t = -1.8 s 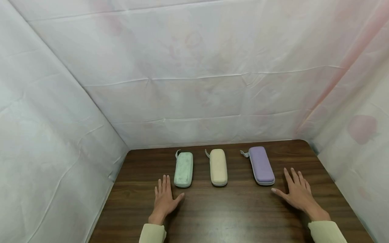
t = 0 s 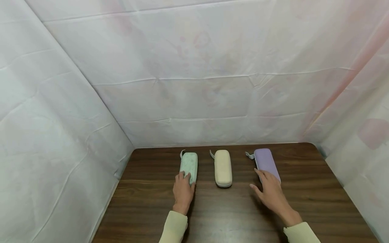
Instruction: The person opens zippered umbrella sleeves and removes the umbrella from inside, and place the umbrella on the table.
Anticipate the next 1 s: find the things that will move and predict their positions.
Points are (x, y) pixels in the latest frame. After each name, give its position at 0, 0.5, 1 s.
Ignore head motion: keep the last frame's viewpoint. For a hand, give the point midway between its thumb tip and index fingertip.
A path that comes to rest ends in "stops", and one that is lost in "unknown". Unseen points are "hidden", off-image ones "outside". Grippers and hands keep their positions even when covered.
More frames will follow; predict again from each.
right hand: (254, 178) (245, 178) (238, 176)

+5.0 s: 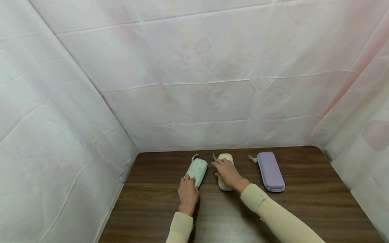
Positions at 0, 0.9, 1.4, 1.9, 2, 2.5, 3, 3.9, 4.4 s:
mint green zippered umbrella case: (194, 174) (196, 176) (197, 177) (197, 177) (197, 177) (198, 179) (199, 181) (199, 184) (199, 184)

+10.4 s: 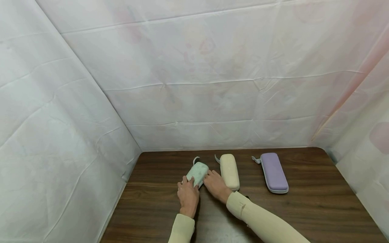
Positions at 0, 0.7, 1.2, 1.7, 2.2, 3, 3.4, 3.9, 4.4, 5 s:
right hand: (206, 184) (204, 186) (204, 187) (203, 188) (201, 189) (201, 192) (201, 192) (200, 193) stops

